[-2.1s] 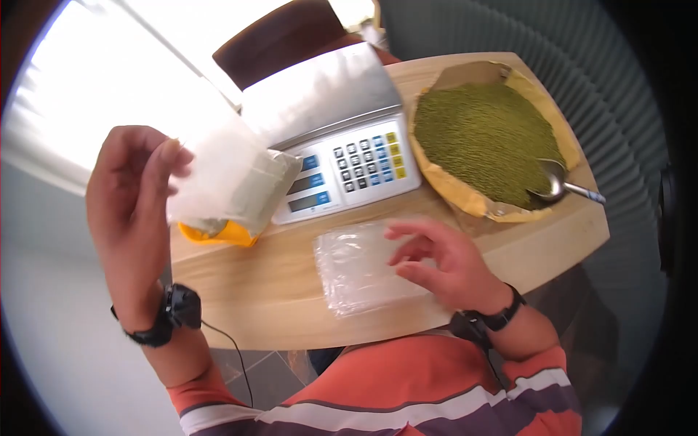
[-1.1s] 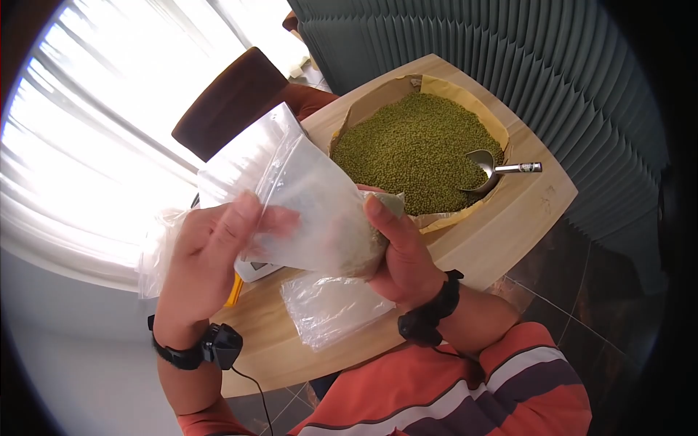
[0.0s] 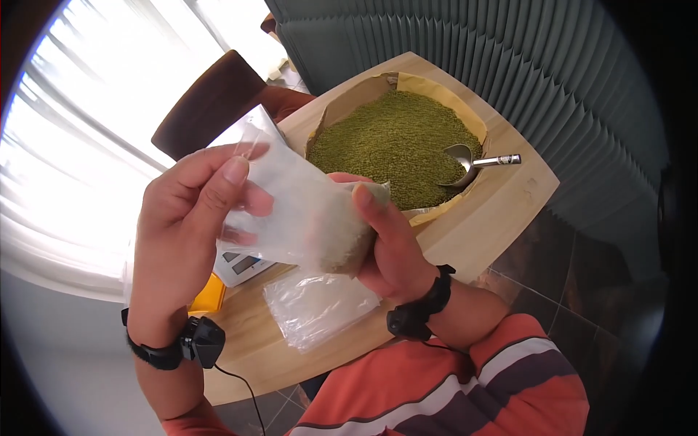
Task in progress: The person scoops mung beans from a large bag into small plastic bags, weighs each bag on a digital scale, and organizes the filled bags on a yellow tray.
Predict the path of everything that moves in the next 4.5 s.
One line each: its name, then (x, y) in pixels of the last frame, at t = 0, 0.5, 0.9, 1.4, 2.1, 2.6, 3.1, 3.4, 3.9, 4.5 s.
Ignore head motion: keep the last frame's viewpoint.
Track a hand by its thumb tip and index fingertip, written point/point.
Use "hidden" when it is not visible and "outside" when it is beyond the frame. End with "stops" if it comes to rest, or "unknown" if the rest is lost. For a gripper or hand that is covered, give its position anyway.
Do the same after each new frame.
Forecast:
clear zip bag: (300, 205) (311, 201) (314, 194) (413, 96) (387, 100) (394, 98) (396, 107) (394, 103) (416, 96) (412, 92)
left hand: (251, 172)/(257, 166) (254, 159)/(271, 170) (241, 133)/(265, 141) (206, 269)/(216, 262) (244, 294)/(252, 299) (246, 294)/(254, 300) (247, 295)/(254, 299) (246, 286)/(249, 285) (349, 104)/(361, 119) (343, 105)/(355, 109)
right hand: (363, 185)/(328, 179) (382, 169)/(344, 170) (389, 169)/(345, 163) (447, 73)/(449, 61) (372, 62)/(379, 55) (377, 60)/(387, 53) (385, 74)/(393, 66) (390, 66)/(394, 59) (421, 61)/(417, 51) (438, 34)/(437, 43)

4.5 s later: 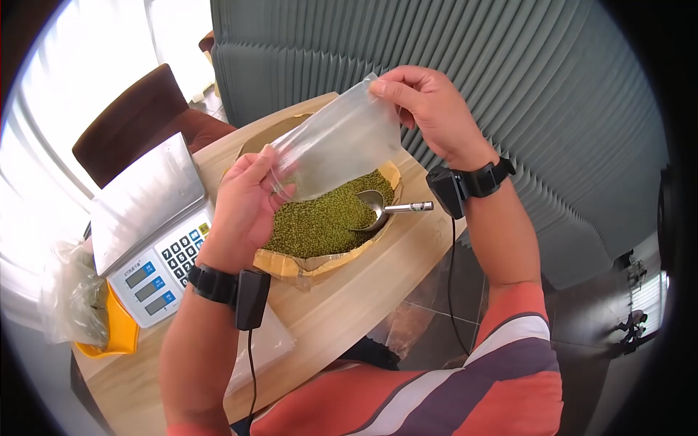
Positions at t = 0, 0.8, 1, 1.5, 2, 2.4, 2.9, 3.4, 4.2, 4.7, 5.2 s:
clear zip bag: (335, 142) (321, 120) (325, 121) (308, 126) (318, 123) (328, 114) (323, 110) (318, 149) (229, 340) (235, 341) (229, 341)
left hand: (264, 148)/(275, 153) (258, 143)/(285, 141) (260, 143)/(286, 141) (248, 150)/(270, 149) (259, 153)/(280, 150) (277, 160)/(286, 161) (274, 162)/(282, 164) (225, 168)/(240, 167) (198, 376)/(185, 358) (215, 389)/(216, 390) (194, 376)/(189, 371)
right hand: (374, 87)/(369, 95) (400, 106)/(388, 125) (384, 138)/(387, 144) (401, 121)/(402, 126) (383, 117)/(387, 126) (399, 104)/(398, 108) (403, 104)/(403, 109) (411, 163)/(410, 166) (282, 340)/(284, 338) (289, 340)/(293, 339) (268, 352)/(245, 335)

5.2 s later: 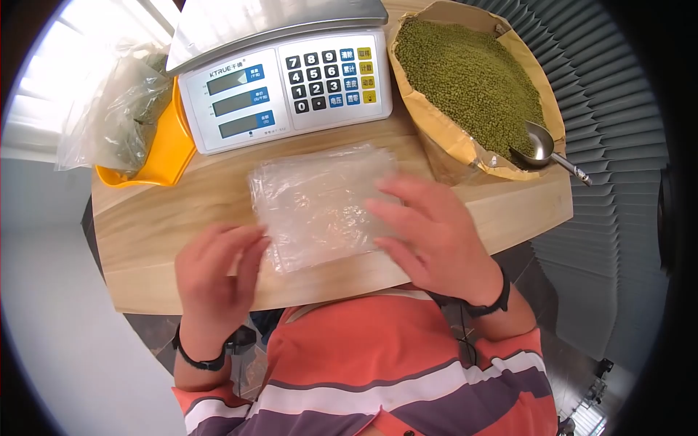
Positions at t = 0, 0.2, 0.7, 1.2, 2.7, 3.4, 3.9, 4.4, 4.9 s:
clear zip bag: (105, 126) (105, 126) (105, 126) (105, 126) (105, 126) (105, 126) (119, 126) (119, 128) (102, 122)
left hand: (264, 242)/(259, 233) (302, 244)/(309, 197) (298, 252)/(294, 191) (204, 205)/(183, 162) (98, 92)/(95, 92) (109, 87)/(104, 88) (112, 82)/(103, 91) (118, 96)/(109, 111) (80, 72)/(77, 97)
right hand: (387, 241)/(379, 207) (363, 240)/(333, 188) (358, 237)/(336, 187) (408, 229)/(400, 187) (399, 237)/(395, 201) (400, 234)/(398, 199) unknown

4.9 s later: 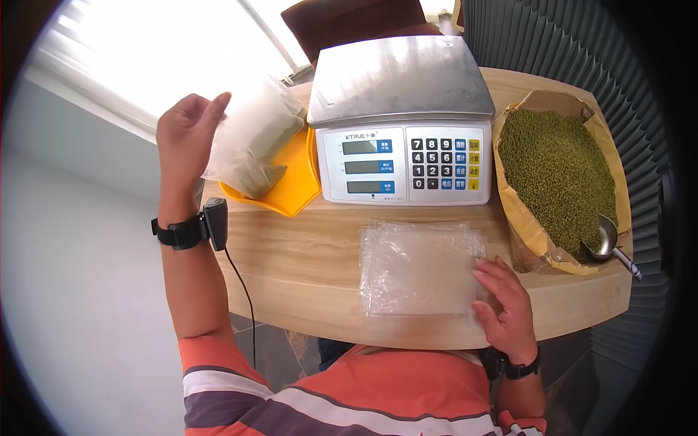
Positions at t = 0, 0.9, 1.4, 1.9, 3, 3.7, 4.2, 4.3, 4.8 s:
clear zip bag: (242, 147) (460, 230) (457, 262) (456, 272) (486, 253) (618, 189) (625, 176) (622, 171) (619, 153)
left hand: (228, 98)/(221, 118) (579, 313)/(480, 315) (479, 295)/(513, 284) (489, 320)/(510, 280) (460, 342)/(481, 290) (364, 232)/(356, 206) (334, 228)/(332, 232) (341, 230)/(338, 234) (350, 236)/(345, 238)
right hand: (472, 305)/(478, 276) (569, 251)/(515, 203) (553, 256)/(509, 234) (551, 252)/(507, 231) (582, 253)/(558, 216) (661, 224)/(651, 194) (647, 152)/(645, 141) (640, 141)/(638, 131) (627, 109)/(625, 101)

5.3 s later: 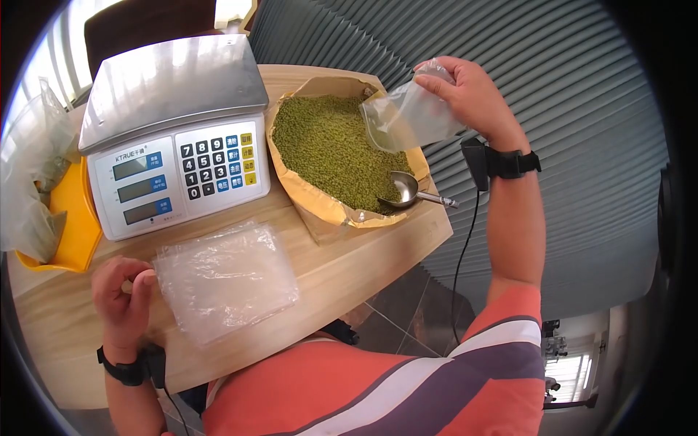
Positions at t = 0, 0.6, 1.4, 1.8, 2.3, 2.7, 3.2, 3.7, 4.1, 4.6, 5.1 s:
clear zip bag: (412, 111) (417, 111) (432, 121) (415, 110) (412, 112) (410, 111) (432, 115) (454, 110) (451, 119) (437, 116) (455, 108)
left hand: (145, 268)/(144, 276) (166, 268)/(158, 271) (385, 98)/(388, 111) (359, 93)/(365, 105) (354, 100)/(361, 106) (352, 101)/(364, 107) (365, 111)/(367, 118) (366, 148)/(376, 117) (386, 102)/(391, 113) (373, 97)/(377, 108) (380, 140)/(374, 119)
right hand: (420, 77)/(421, 77) (434, 81)/(430, 80) (469, 98)/(452, 92) (471, 113)/(452, 109) (462, 136)/(452, 113) (460, 128)/(450, 108) (472, 101)/(466, 104) (498, 97)/(491, 99) (491, 105)/(484, 108) (484, 106)/(477, 112) (498, 100)/(490, 106)

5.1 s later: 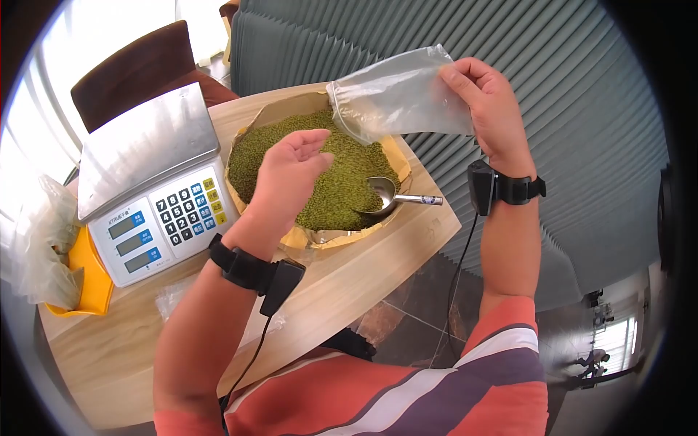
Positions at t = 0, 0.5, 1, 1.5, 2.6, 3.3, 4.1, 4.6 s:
clear zip bag: (398, 96) (388, 99) (376, 109) (376, 113) (360, 129) (373, 105) (256, 210) (213, 312)
left hand: (326, 154)/(322, 133) (332, 144)/(329, 140) (323, 149)/(321, 152) (327, 157)/(324, 159) (295, 117)/(304, 122) (272, 128)/(280, 128) (185, 209)/(199, 216) (173, 308)/(171, 324)
right hand: (445, 71)/(440, 81) (442, 69)/(435, 77) (437, 71)/(430, 81) (438, 66)/(430, 72) (425, 69)/(413, 77) (422, 88)/(418, 100) (350, 181)/(338, 189) (250, 295)/(272, 298)

